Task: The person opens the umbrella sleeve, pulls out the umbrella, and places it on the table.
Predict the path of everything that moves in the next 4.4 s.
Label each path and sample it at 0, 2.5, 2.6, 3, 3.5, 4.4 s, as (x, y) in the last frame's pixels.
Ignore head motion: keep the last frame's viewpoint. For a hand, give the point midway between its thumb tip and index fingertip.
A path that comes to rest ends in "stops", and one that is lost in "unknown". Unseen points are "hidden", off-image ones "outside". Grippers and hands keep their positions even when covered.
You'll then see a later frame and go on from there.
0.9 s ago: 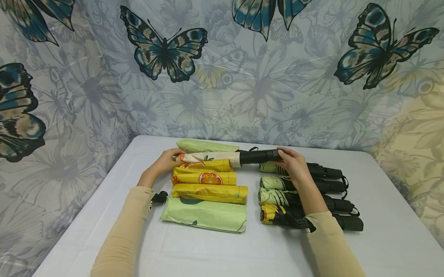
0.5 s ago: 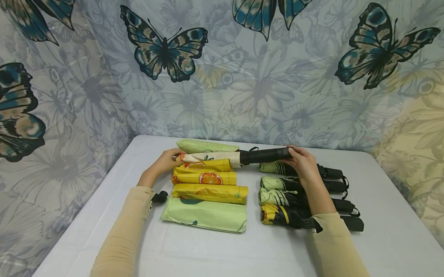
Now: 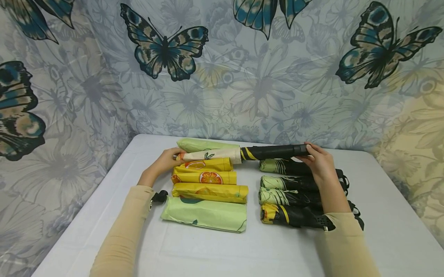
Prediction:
black and yellow folded umbrella: (271, 152) hidden (298, 158) stops

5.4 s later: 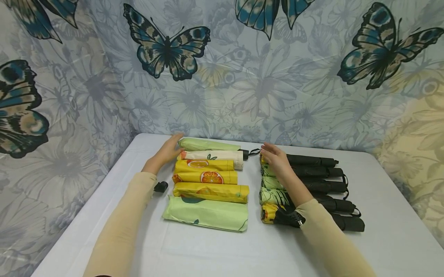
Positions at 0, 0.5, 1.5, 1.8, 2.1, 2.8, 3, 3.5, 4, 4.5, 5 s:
black folded umbrella: (246, 154) (246, 154) (246, 154) (245, 153) (243, 150) (241, 147) (241, 147) (244, 147) (249, 147) (254, 146) (263, 146)
right hand: (270, 146) (258, 150) (256, 154) (256, 152) (257, 150) (254, 145) (256, 145) (265, 144) (275, 142) (287, 140) (305, 139)

